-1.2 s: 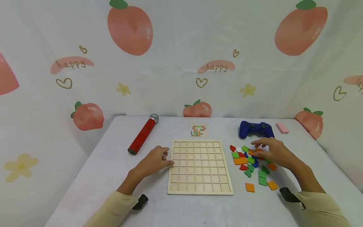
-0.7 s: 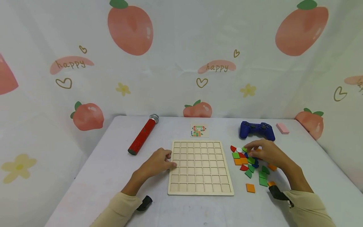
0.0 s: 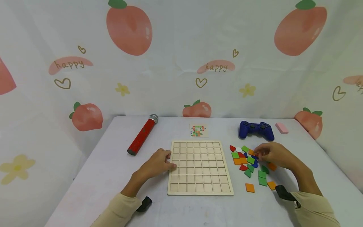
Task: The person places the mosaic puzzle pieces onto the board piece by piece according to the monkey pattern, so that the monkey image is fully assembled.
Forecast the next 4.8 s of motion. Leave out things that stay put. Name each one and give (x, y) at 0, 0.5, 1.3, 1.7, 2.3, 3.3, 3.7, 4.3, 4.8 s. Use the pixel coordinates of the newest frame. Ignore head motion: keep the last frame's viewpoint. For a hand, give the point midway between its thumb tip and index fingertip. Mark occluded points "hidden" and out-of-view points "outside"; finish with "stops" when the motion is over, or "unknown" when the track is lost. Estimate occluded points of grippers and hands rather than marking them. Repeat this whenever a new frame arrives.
blue semicircle tile: (255, 157) (255, 157) hidden hidden hidden (250, 156) (252, 156) (246, 154) (232, 155)
right hand: (256, 158) (255, 158) (247, 156) (249, 158) (249, 157) (250, 158) (250, 158) (245, 157) (230, 158)

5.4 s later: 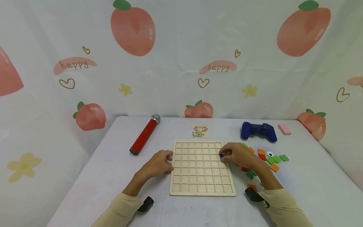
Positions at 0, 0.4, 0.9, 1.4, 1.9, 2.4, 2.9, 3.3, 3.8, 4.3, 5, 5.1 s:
orange square tile: (261, 152) (261, 152) (261, 152) (261, 152) (261, 152) (261, 152) (261, 150) (262, 150) (250, 148) (233, 149) (216, 156) (215, 156)
right hand: (219, 158) (217, 159) (223, 155) (244, 150) (260, 150) (263, 151) (263, 151) (263, 152) (249, 150) (232, 150) (215, 157) (214, 158)

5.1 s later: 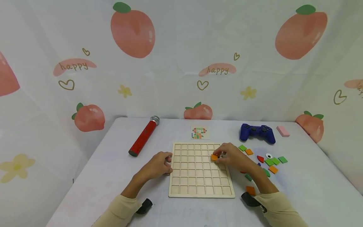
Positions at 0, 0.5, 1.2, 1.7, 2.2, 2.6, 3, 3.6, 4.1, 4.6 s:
red quarter-circle tile: (234, 151) (234, 151) (234, 151) (234, 151) (233, 151) (232, 153) (228, 153) (228, 155) (229, 155) (222, 153)
right hand: (213, 159) (211, 160) (217, 156) (227, 153) (230, 153) (231, 154) (227, 156) (226, 157) (227, 158) (221, 157)

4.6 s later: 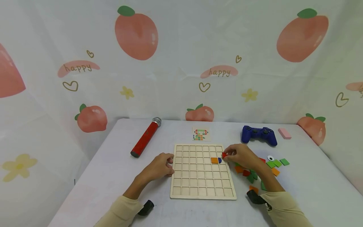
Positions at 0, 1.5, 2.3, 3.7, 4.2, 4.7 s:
red quarter-circle tile: (224, 154) (213, 154) stops
red quarter-circle tile: (246, 173) (246, 173) (246, 173) (246, 172) (244, 171) (231, 167)
right hand: (223, 158) (213, 153) (235, 165) (243, 176) (241, 174) (228, 170)

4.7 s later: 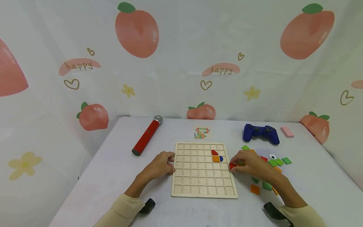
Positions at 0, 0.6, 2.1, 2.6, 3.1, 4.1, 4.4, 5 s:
red quarter-circle tile: (233, 166) (218, 165) stops
right hand: (229, 169) (215, 167) (215, 166) (231, 157) (257, 153) (288, 160) (287, 161) (284, 159)

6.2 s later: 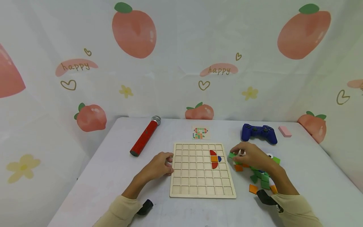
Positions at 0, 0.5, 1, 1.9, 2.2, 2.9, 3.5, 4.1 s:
green square tile: (232, 156) (219, 159) (212, 164) (208, 165) stops
right hand: (230, 158) (217, 161) (210, 166) (206, 167) (206, 167) (220, 157) (242, 151) (261, 152)

